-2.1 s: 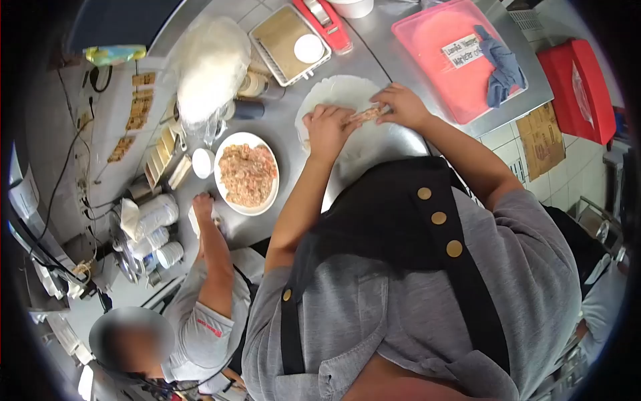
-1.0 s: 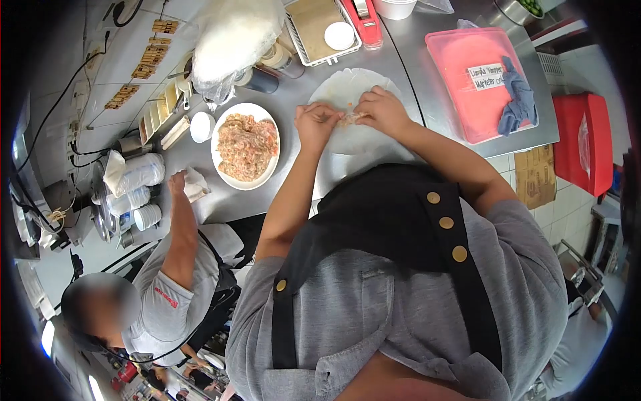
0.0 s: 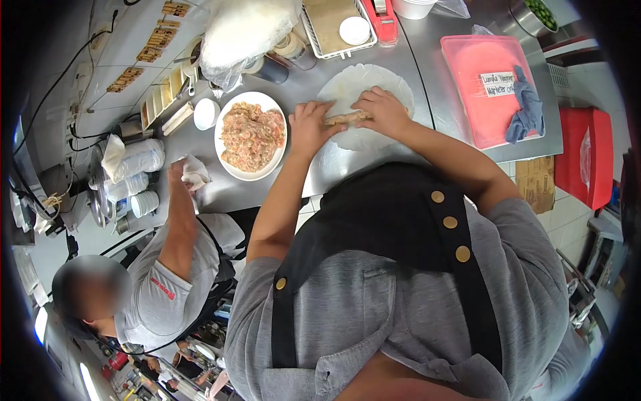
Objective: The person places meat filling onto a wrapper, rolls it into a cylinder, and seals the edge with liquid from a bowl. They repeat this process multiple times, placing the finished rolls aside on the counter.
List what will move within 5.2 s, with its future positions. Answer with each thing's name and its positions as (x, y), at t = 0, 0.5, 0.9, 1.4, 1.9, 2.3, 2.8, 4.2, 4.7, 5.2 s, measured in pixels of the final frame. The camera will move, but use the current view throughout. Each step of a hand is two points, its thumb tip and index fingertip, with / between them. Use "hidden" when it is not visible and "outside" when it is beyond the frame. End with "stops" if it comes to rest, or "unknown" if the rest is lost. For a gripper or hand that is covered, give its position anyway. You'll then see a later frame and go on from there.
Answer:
lumpia wrapper with meat filling: (359, 112) (364, 111) (365, 110) (364, 105) (363, 95) (356, 94) (355, 97) (362, 108) (367, 108) (370, 108)
left hand: (340, 122)/(333, 112) (330, 134)/(318, 119) (342, 135)/(323, 109) (343, 127)/(346, 119) (336, 100)/(336, 91) (387, 111)/(380, 89) (401, 120)/(390, 95) (366, 123)/(352, 110) (365, 123)/(360, 104) (377, 120)/(373, 109)
right hand: (359, 127)/(356, 111) (392, 139)/(389, 124) (380, 141)/(382, 136) (387, 127)/(381, 112) (392, 95)/(383, 89) (363, 77)/(358, 68) (351, 67)/(352, 76) (358, 92)/(350, 86) (380, 122)/(377, 106) (382, 117)/(382, 108)

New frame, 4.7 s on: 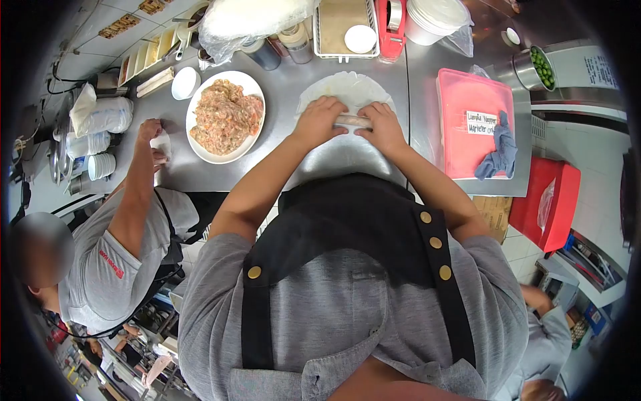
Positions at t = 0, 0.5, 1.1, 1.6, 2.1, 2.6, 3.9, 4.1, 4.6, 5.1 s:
lumpia wrapper with meat filling: (350, 116) (353, 117) (354, 117) (350, 118) (350, 117) (351, 108) (347, 92) (345, 91) (348, 85) (348, 93)
left hand: (344, 131)/(345, 111) (356, 130)/(356, 118) (330, 128)/(334, 116) (314, 126)/(321, 106) (325, 131)/(326, 106) (337, 126)/(343, 118) (337, 105)/(341, 91) (331, 103)/(335, 88) (338, 93)/(345, 82) (333, 99)/(339, 89)
right hand: (359, 133)/(360, 116) (362, 128)/(364, 120) (377, 134)/(379, 123) (381, 135)/(385, 124) (382, 128)/(384, 120) (363, 127)/(357, 121) (361, 107)/(357, 94) (362, 105)/(357, 93) stops

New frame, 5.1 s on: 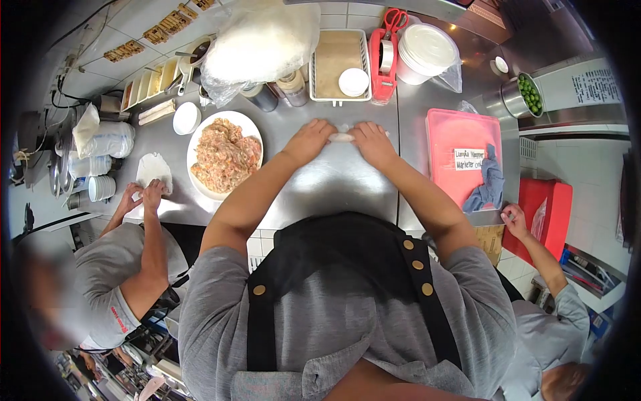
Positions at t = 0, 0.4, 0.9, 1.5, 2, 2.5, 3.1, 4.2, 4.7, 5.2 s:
lumpia wrapper with meat filling: (342, 136) (347, 176) (340, 179) (343, 186) (348, 186) (354, 184) (353, 183) (347, 188) (352, 187) (347, 189)
left hand: (328, 143)/(334, 133) (320, 193)/(332, 175) (173, 115)/(174, 111) (155, 125)/(163, 114) (304, 146)/(321, 157) (310, 191)/(335, 184) (308, 186)/(336, 183) (172, 118)/(175, 116) (355, 152)/(361, 160) (353, 179)/(375, 177)
right hand: (354, 144)/(350, 133) (369, 182)/(362, 168) (340, 194)/(334, 175) (345, 198)/(336, 187) (351, 201)/(338, 194) (350, 202)/(339, 195) (350, 200)/(339, 193) (351, 198)/(342, 190) (358, 199)/(350, 192) (358, 199)/(350, 192)

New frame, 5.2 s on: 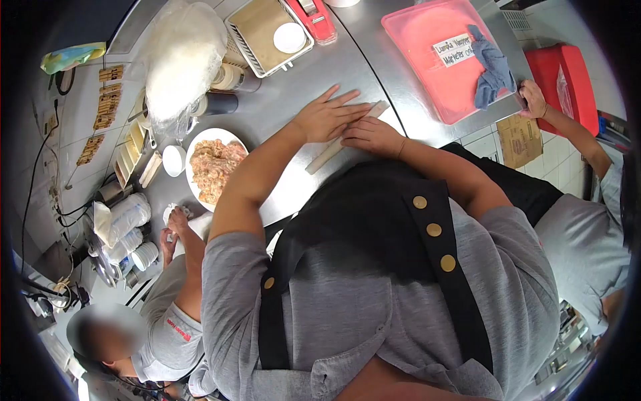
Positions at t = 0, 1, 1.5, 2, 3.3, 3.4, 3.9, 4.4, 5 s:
lumpia wrapper with meat filling: (340, 140) (338, 138) (339, 137) (341, 128) (330, 124) (328, 122) (307, 118) (292, 120) (292, 114)
left hand: (342, 127)/(364, 114) (307, 169)/(319, 150) (330, 158)/(326, 150) (337, 148)/(335, 139) (327, 137)/(323, 127) (324, 136)/(320, 125) (299, 141)/(288, 121) (273, 136)/(247, 114) (178, 164)/(177, 166)
right hand: (357, 145)/(345, 142) (356, 143)/(343, 140) (357, 136)/(346, 130) (353, 128)/(341, 116) (347, 124)/(330, 117) (345, 122)/(328, 114) (320, 108)/(307, 87) (292, 139)/(278, 116) (274, 132)/(272, 119)

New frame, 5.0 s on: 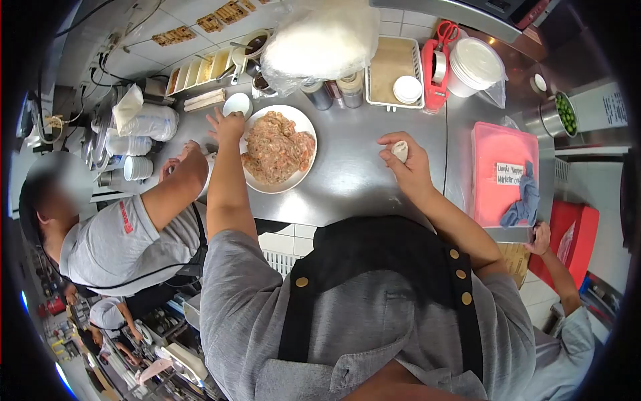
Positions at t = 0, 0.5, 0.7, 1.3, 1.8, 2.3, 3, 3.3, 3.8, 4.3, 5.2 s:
lumpia wrapper with meat filling: (400, 150) (400, 156) (406, 160) (411, 176) (413, 170) (411, 175) (400, 200) (410, 181) (416, 180) (422, 179) (388, 164)
left hand: (240, 114)/(234, 115) (334, 120)/(326, 111) (405, 181)/(401, 163) (403, 189)/(403, 181) (413, 195)/(403, 178) (397, 185)/(403, 178) (392, 195)/(402, 192) (406, 185)/(413, 185) (418, 183)/(433, 182) (421, 192)/(417, 178) (345, 152)/(359, 130)
right hand: (377, 153)/(381, 143) (369, 159)/(391, 161) (377, 160)/(396, 165) (378, 175)/(394, 172) (379, 180)/(396, 176) (380, 179)/(393, 177) (366, 205)/(383, 201) (377, 188)/(394, 185) (396, 165)/(412, 172) (391, 174)/(405, 175) (455, 187)/(403, 163)

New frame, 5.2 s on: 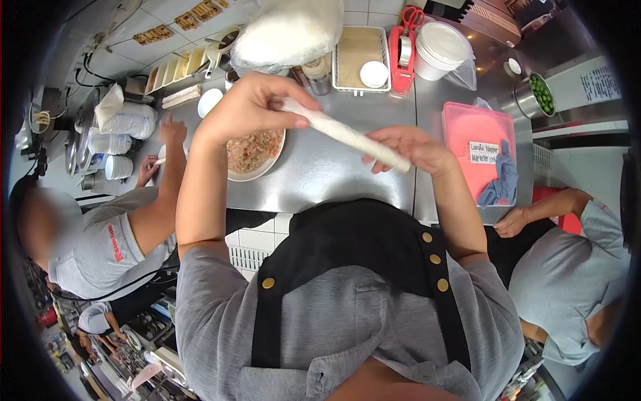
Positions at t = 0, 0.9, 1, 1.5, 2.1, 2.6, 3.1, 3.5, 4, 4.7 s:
lumpia wrapper with meat filling: (346, 134) (371, 138) (363, 139) (362, 137) (372, 150) (375, 143) (376, 146) (368, 159) (370, 157) (373, 154)
left hand: (302, 123)/(315, 102) (214, 115)/(213, 111) (212, 116)/(210, 111) (341, 132)/(334, 111) (364, 161)/(361, 156) (360, 152)/(373, 153) (363, 152)/(363, 138) (364, 159)/(365, 148) (359, 152)/(365, 147) (366, 163)/(373, 155)
right hand: (416, 152)/(365, 136) (342, 148)/(349, 144) (338, 150)/(347, 142) (336, 138)/(351, 140) (342, 153)/(358, 152) (344, 146)/(359, 148) (348, 150)/(362, 148) (341, 161)/(355, 156) (340, 162)/(351, 155) (347, 160)/(359, 152)

